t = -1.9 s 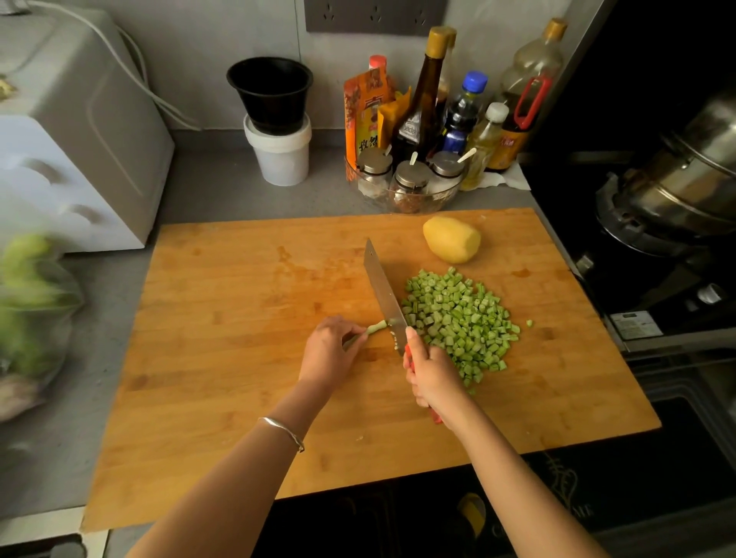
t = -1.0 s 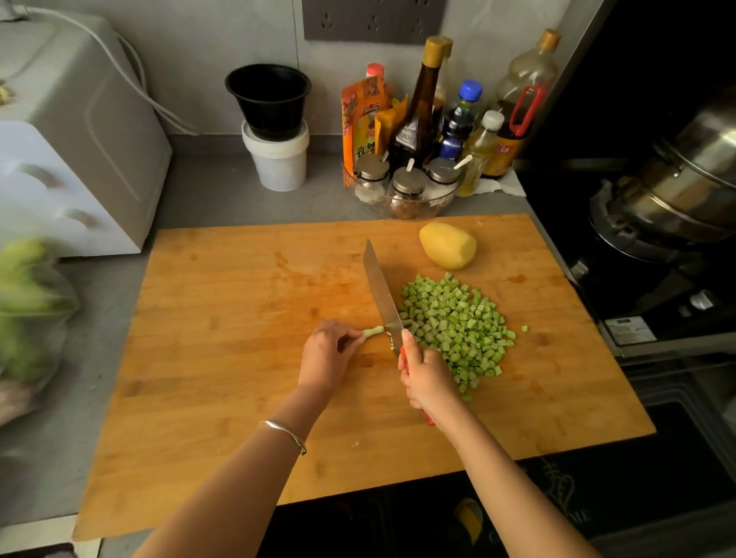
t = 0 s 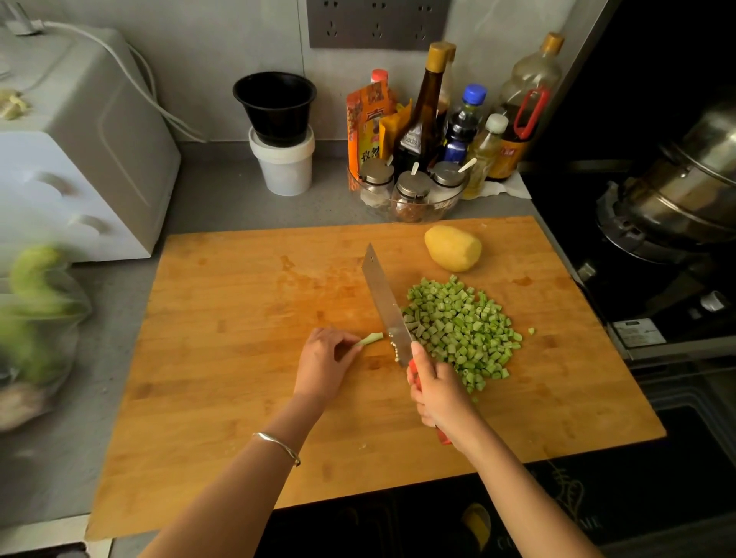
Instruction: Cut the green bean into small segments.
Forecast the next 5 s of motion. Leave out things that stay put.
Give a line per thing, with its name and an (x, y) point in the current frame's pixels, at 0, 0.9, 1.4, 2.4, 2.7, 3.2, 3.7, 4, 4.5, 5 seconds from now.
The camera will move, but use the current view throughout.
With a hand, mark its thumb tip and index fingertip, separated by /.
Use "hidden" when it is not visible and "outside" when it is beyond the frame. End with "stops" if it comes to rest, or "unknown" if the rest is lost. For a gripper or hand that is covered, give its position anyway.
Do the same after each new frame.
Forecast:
cleaver with red handle: (391, 313) (368, 320) (396, 310) (429, 303) (471, 300) (491, 295) (470, 306) (449, 324) (452, 331) (459, 330)
green bean stalk: (368, 339) (363, 342) (373, 339) (394, 340) hidden hidden hidden hidden hidden hidden
left hand: (361, 345)/(358, 339) (353, 350)/(352, 346) (365, 344)/(363, 338) (388, 345)/(385, 343) (436, 329)/(430, 295) (475, 344)/(461, 301) (458, 336)/(459, 298) (477, 360)/(480, 322) (479, 350)/(485, 321) (490, 321)/(495, 296)
right hand: (412, 341)/(410, 383) (386, 345)/(387, 387) (414, 338)/(410, 383) (450, 322)/(440, 361) (497, 318)/(477, 355) (516, 312)/(495, 351) (493, 350)/(516, 359) (473, 364)/(493, 360) (482, 370)/(495, 356) (491, 369)/(501, 352)

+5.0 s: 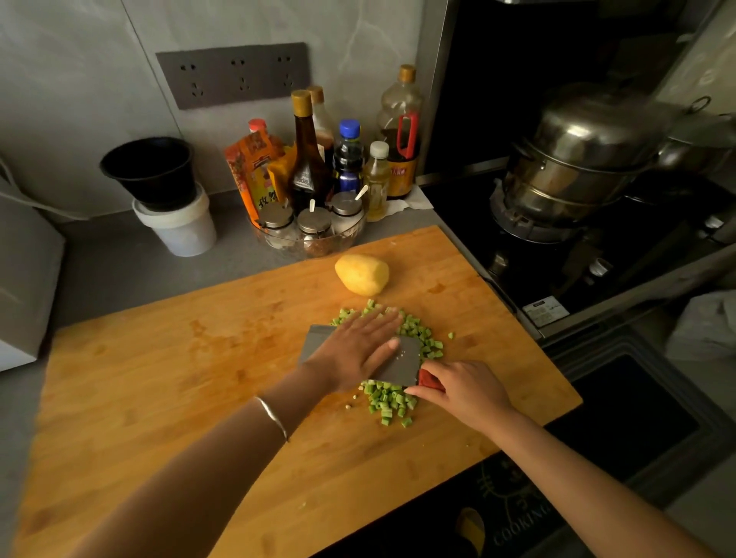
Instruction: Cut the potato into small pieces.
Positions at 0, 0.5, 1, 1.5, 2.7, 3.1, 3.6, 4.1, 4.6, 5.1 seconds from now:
cleaver with red handle: (374, 357) (406, 341) (460, 282) (445, 250) (355, 376) (308, 379) (313, 365) (297, 370) (271, 357) (248, 372)
peeled yellow potato: (362, 274) (362, 274) (362, 274) (364, 266) (240, 401) (241, 396) (252, 395) (252, 381) (242, 379) (235, 383)
left hand: (396, 343)/(403, 315) (361, 297)/(354, 301) (371, 261)/(369, 270) (389, 271)/(341, 253) (271, 407)/(220, 368) (274, 404)/(219, 363) (279, 424)/(236, 356) (275, 388)/(236, 359) (232, 372)/(218, 366) (218, 376)/(215, 377)
right hand: (406, 390)/(420, 366) (437, 382)/(459, 378) (486, 317)/(490, 343) (472, 275)/(478, 302) (380, 396)/(387, 437) (331, 399)/(340, 435) (338, 390)/(349, 428) (321, 391)/(335, 426) (304, 388)/(315, 430) (281, 398)/(300, 438)

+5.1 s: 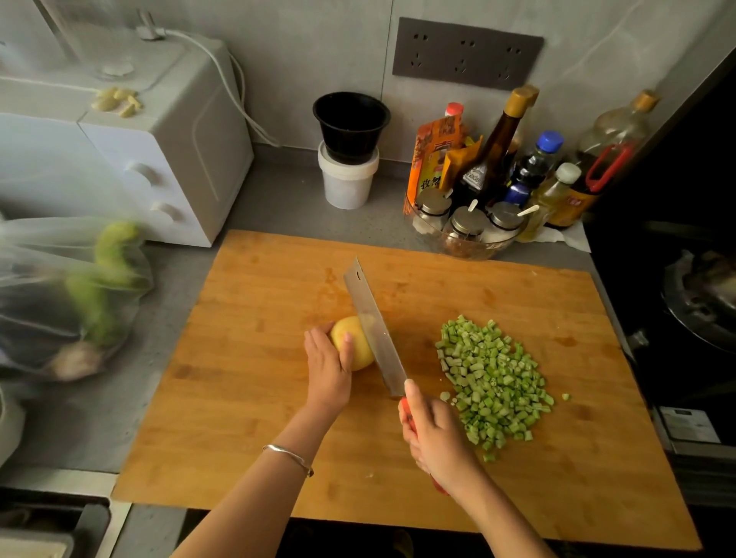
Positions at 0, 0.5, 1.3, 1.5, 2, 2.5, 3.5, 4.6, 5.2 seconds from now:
cleaver with red handle: (382, 343) (374, 328) (375, 311) (382, 280) (374, 316) (369, 305) (380, 312) (362, 298) (368, 305)
peeled yellow potato: (357, 343) (356, 340) (360, 328) (361, 295) (362, 328) (361, 324) (370, 324) (357, 317) (364, 318)
left hand: (349, 331)/(336, 327) (347, 327)/(337, 329) (327, 319)/(323, 306) (311, 315)/(303, 298) (354, 320)/(340, 301) (350, 309)/(340, 311) (365, 317)/(351, 305) (349, 308)/(337, 307) (350, 302)/(343, 308)
right hand: (406, 381)/(403, 423) (395, 359)/(403, 407) (392, 340)/(396, 390) (399, 316)/(403, 367) (391, 340)/(393, 389) (384, 315)/(390, 362) (394, 337)/(401, 384) (377, 311)/(385, 353) (384, 341)/(388, 383)

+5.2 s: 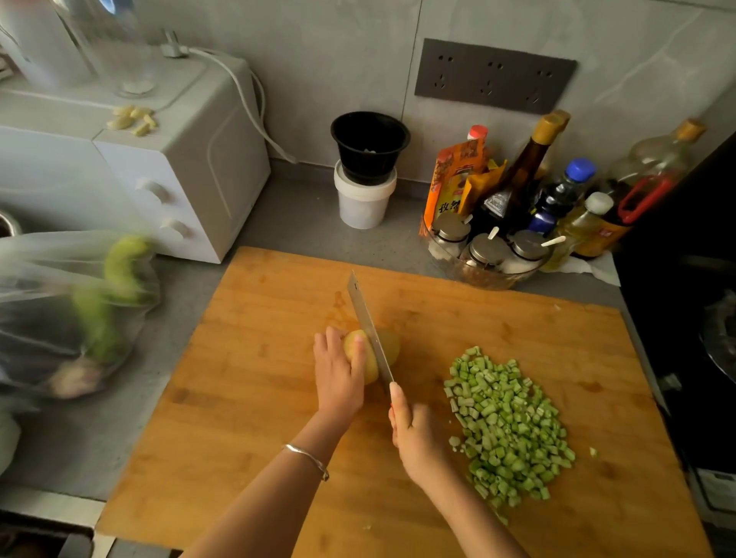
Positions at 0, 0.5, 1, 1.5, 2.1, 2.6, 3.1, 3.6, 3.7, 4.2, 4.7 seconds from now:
cleaver with red handle: (375, 343) (365, 332) (361, 332) (393, 320) (395, 290) (393, 268) (484, 290) (491, 311) (470, 317) (406, 342) (383, 337)
peeled yellow potato: (370, 354) (365, 350) (364, 349) (427, 331) (427, 331) (427, 331) (427, 331) (406, 333) (379, 344) (363, 350) (362, 350)
peeled potato half: hidden hidden hidden (346, 359) (309, 327) (294, 298) (280, 296) stops
left hand: (356, 336)/(349, 340) (346, 333)/(345, 341) (344, 328)/(342, 337) (331, 334)/(341, 322) (329, 349)/(292, 306) (318, 316)/(285, 266) (418, 354)/(442, 308) (403, 306)/(397, 323) (381, 328)/(360, 319) (372, 353)/(351, 334) (358, 340)/(351, 341)
right hand: (390, 384)/(392, 429) (377, 349)/(385, 391) (374, 354)/(371, 385) (412, 343)/(416, 388) (412, 315)/(406, 361) (408, 298)/(396, 341) (499, 325)/(481, 369) (505, 352)/(491, 395) (486, 356)/(475, 400) (423, 380)/(417, 425) (395, 375)/(392, 419)

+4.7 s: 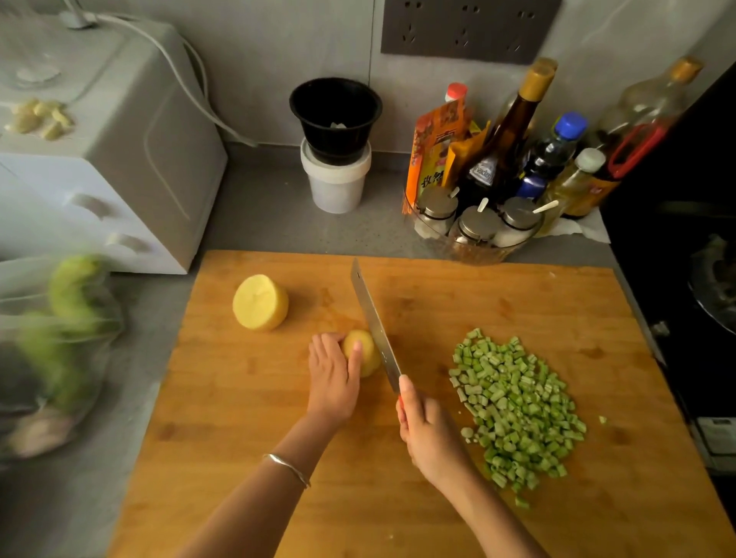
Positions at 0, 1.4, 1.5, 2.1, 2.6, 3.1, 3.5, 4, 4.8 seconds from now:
cleaver with red handle: (382, 337) (363, 318) (368, 317) (368, 332) (364, 328) (366, 331) (363, 322) (372, 332) (361, 338)
left hand: (353, 340)/(346, 340) (352, 341)/(346, 346) (357, 343)/(346, 343) (350, 352)/(343, 352) (348, 352)/(342, 355) (349, 352)/(341, 354) (349, 353)/(347, 344) (350, 353)/(345, 348) (349, 353)/(344, 352)
right hand: (401, 379)/(402, 424) (375, 347)/(375, 394) (382, 340)/(380, 387) (389, 370)/(393, 419) (380, 355)/(384, 406) (380, 354)/(385, 402) (374, 348)/(375, 394) (391, 368)/(396, 417) (376, 373)/(381, 422)

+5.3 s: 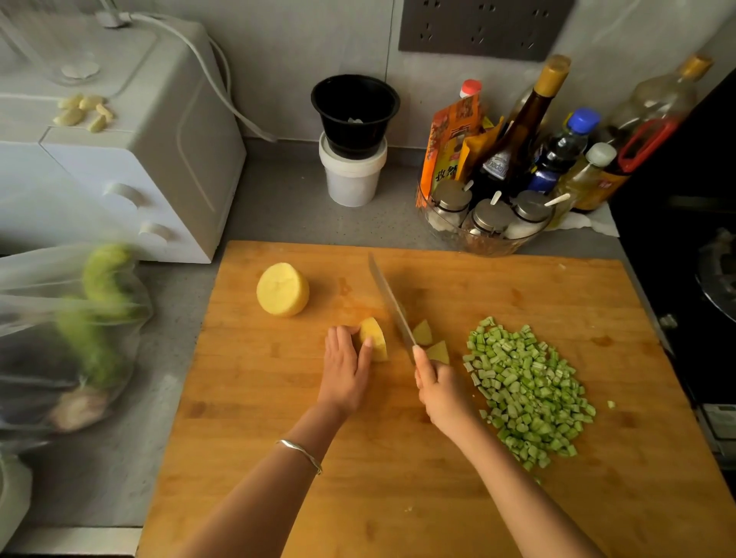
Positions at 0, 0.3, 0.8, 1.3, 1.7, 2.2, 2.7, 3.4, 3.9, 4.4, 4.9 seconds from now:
cleaver with red handle: (400, 315) (397, 316) (377, 323) (376, 317) (411, 324) (379, 331) (364, 330) (391, 322) (358, 322) (354, 322) (350, 325)
peeled yellow potato: (373, 339) (372, 339) (370, 339) (367, 340) (365, 344) (355, 348) stops
left hand: (368, 338)/(360, 341) (369, 341)/(361, 339) (367, 342)/(360, 340) (367, 341)/(359, 340) (369, 344)/(363, 329) (351, 328)/(341, 331) (353, 341)/(344, 325) (350, 342)/(344, 324) (334, 351)/(329, 335) (327, 345)/(323, 332) (324, 342)/(321, 331)
right hand: (412, 344)/(417, 388) (416, 350)/(420, 396) (397, 364)/(400, 408) (393, 344)/(394, 389) (431, 349)/(432, 393) (396, 367)/(401, 417) (380, 367)/(389, 415) (404, 349)/(410, 395) (379, 354)/(385, 404) (372, 355)/(378, 405) (366, 350)/(371, 395)

